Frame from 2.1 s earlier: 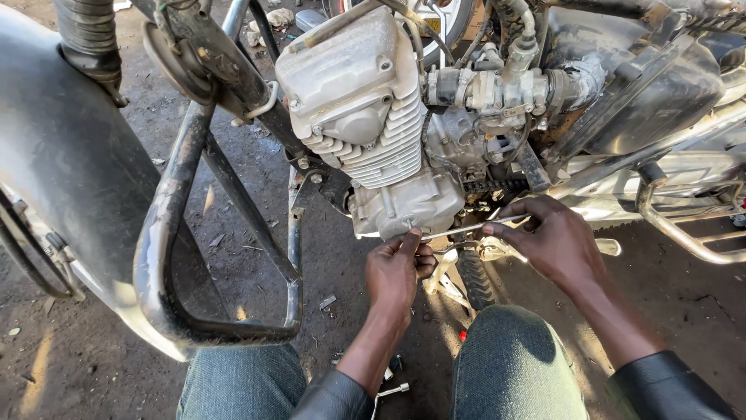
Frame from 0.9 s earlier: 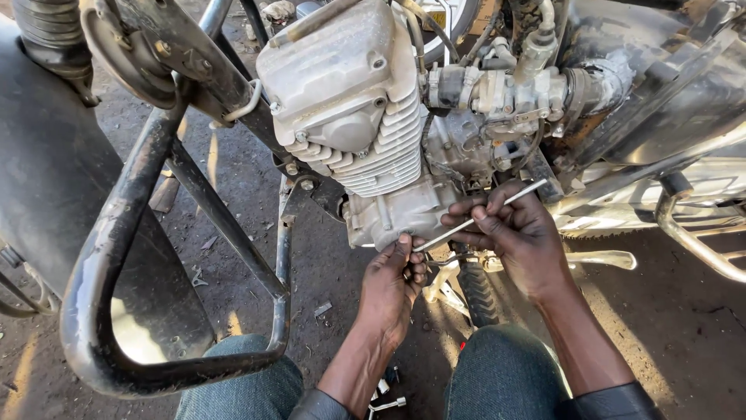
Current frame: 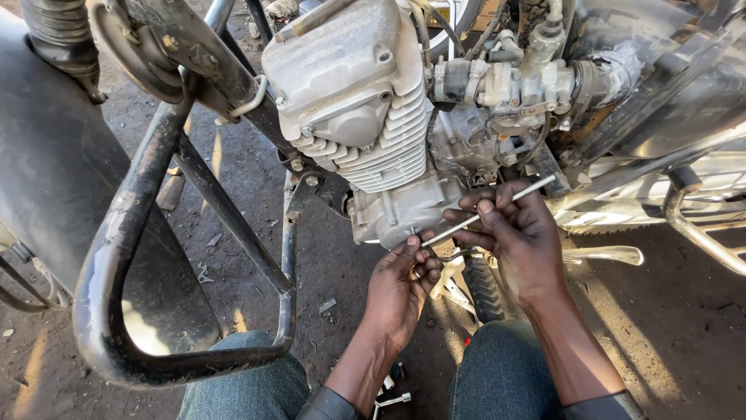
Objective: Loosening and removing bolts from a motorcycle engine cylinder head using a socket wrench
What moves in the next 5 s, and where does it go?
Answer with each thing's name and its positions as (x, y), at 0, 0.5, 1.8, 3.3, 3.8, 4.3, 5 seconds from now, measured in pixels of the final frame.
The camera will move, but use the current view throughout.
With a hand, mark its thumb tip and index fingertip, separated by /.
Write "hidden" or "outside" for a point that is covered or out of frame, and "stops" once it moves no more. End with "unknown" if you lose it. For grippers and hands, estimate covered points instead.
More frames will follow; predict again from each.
thin metal screwdriver rod: (486, 212) (486, 224) (447, 269) (423, 284) (430, 288) (427, 287) (420, 281)
left hand: (410, 239)/(429, 232) (412, 235)/(430, 233) (404, 311)/(414, 313) (443, 328)/(431, 351) (439, 285)/(446, 292) (428, 254)/(442, 272) (411, 243)/(428, 267)
right hand: (485, 211)/(501, 209) (474, 222)/(478, 215) (448, 259)/(432, 257) (423, 260)/(407, 259) (467, 297)/(425, 296) (442, 317)/(426, 354) (423, 317)/(413, 330)

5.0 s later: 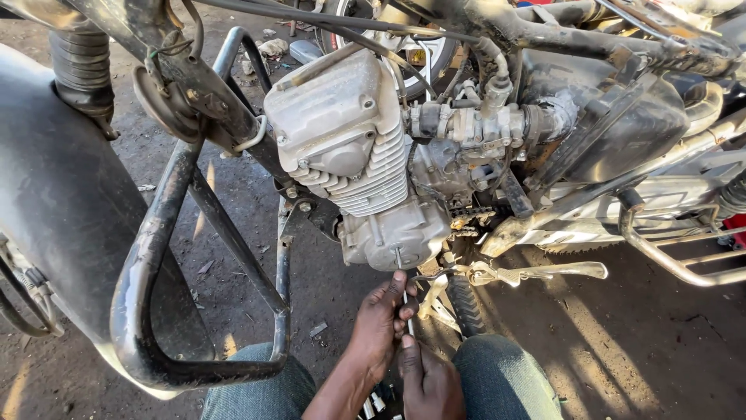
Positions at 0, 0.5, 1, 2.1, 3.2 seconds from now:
thin metal screwdriver rod: (407, 308) (408, 312) (406, 324) (415, 310) (403, 312)
left hand: (398, 272)/(414, 294) (402, 282)/(415, 303) (409, 306)/(420, 310) (385, 299)/(398, 319) (383, 299)/(386, 340)
right hand: (411, 343)/(402, 356) (411, 350)/(402, 386) (400, 350)/(391, 357) (417, 312)/(394, 310) (410, 305)/(395, 294)

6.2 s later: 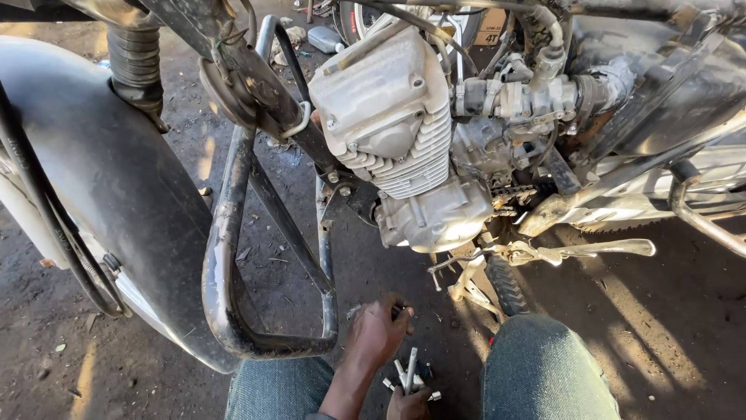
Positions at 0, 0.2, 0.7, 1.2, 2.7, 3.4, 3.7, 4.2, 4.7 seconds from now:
L-shaped socket wrench handle: (408, 385) (416, 381) (420, 375) (407, 400) (620, 326) (547, 335) (548, 342) (555, 345) (562, 340)
small steel socket: hidden hidden hidden hidden (427, 293) (409, 288) (405, 288) (421, 291) (418, 275)
left hand: (405, 312)/(405, 311) (413, 338)/(407, 341) (397, 348)/(403, 346) (394, 376)/(387, 369) (416, 277)/(442, 277) (400, 275)/(420, 277) (395, 273)/(412, 280) (422, 288)/(438, 305) (401, 277)/(441, 281)
right hand: (400, 390)/(413, 393) (409, 376)/(429, 374) (416, 360)/(428, 373) (403, 355)/(409, 365) (727, 274)/(676, 309) (630, 293)/(589, 335) (648, 294)/(617, 337) (650, 296)/(621, 335) (662, 291)/(636, 329)

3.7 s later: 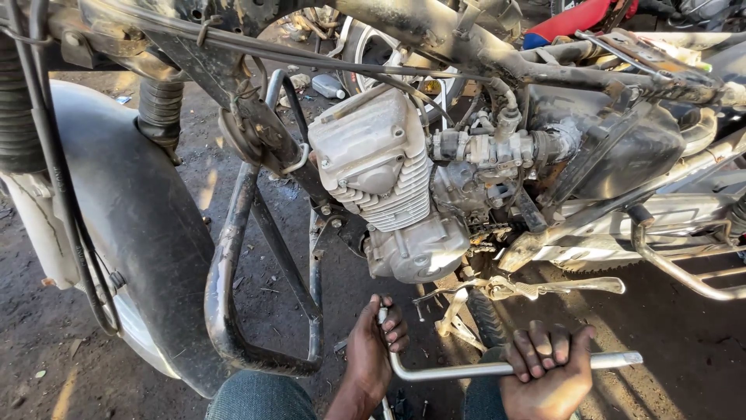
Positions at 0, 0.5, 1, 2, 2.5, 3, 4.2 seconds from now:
L-shaped socket wrench handle: (507, 367) (516, 372) (519, 365) (545, 260) (549, 259) (539, 236) (546, 173)
small steel socket: (382, 314) (397, 317) (393, 302) (390, 223) (394, 217) (390, 212) (393, 211)
left hand: (374, 299)/(389, 306) (398, 315)/(413, 332) (378, 302)/(414, 308) (377, 225)/(408, 236) (380, 220)/(407, 239) (378, 222)/(407, 233) (373, 212)/(409, 224)
right hand: (593, 325)/(565, 363) (598, 327)/(571, 362) (606, 323)/(582, 357) (652, 206)/(615, 245) (654, 209)/(624, 243) (632, 188)/(608, 219) (646, 73)/(603, 136)

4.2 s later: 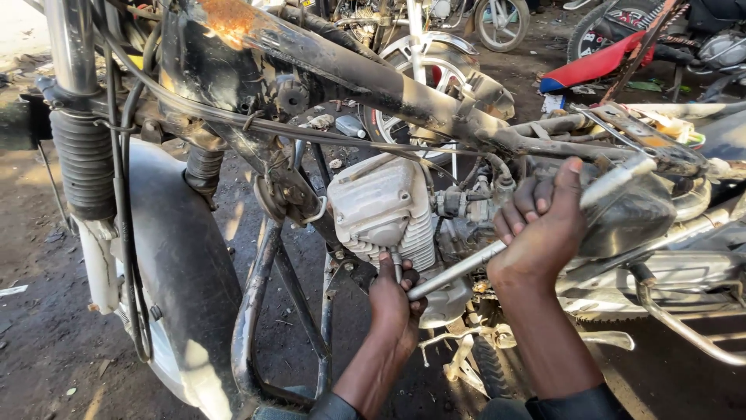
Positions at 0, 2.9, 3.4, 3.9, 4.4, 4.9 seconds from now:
L-shaped socket wrench handle: (519, 236) (414, 367) (406, 381) (423, 357) (419, 352) (451, 334)
small steel socket: (395, 257) (405, 276) (399, 274) (393, 272) hidden hidden
left hand: (378, 257)/(409, 269) (399, 276)/(419, 276) (399, 286)/(412, 294) (388, 278)/(406, 254) (380, 276)/(383, 280) (416, 297)/(417, 275)
right hand: (583, 171)/(554, 215) (432, 385)/(426, 401) (428, 396)/(425, 402) (433, 367)/(434, 391) (434, 378)/(434, 404) (457, 363)/(453, 383)

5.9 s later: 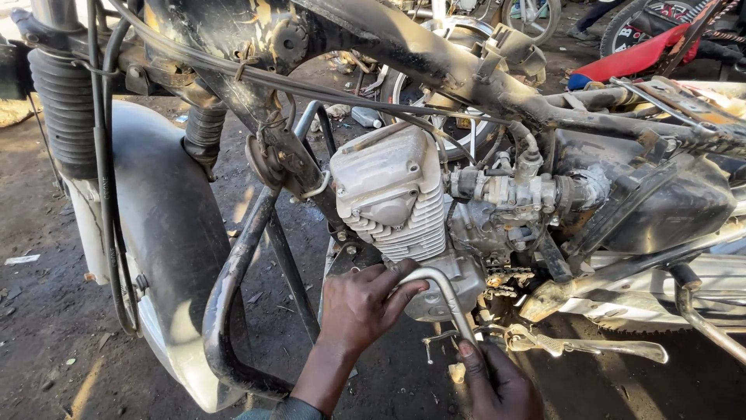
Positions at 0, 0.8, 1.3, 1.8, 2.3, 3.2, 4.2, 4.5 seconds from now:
L-shaped socket wrench handle: (466, 336) (485, 335) (469, 345) (454, 302) (438, 276) (435, 304) (431, 273) (429, 309)
small steel socket: hidden (384, 247) (402, 242) (401, 244) (399, 233) stops
left hand: (421, 280)/(410, 268) (392, 251)/(392, 235) (397, 246)/(395, 233) (396, 246)/(395, 231) (380, 245)/(393, 242) (384, 232)/(405, 235) stops
right hand: (467, 355)/(459, 359) (504, 341)/(472, 368) (486, 360)/(457, 386) (449, 305)/(454, 308) (433, 277)/(451, 298) (433, 297)/(442, 319) (434, 283)/(439, 296) (430, 308)/(436, 320)

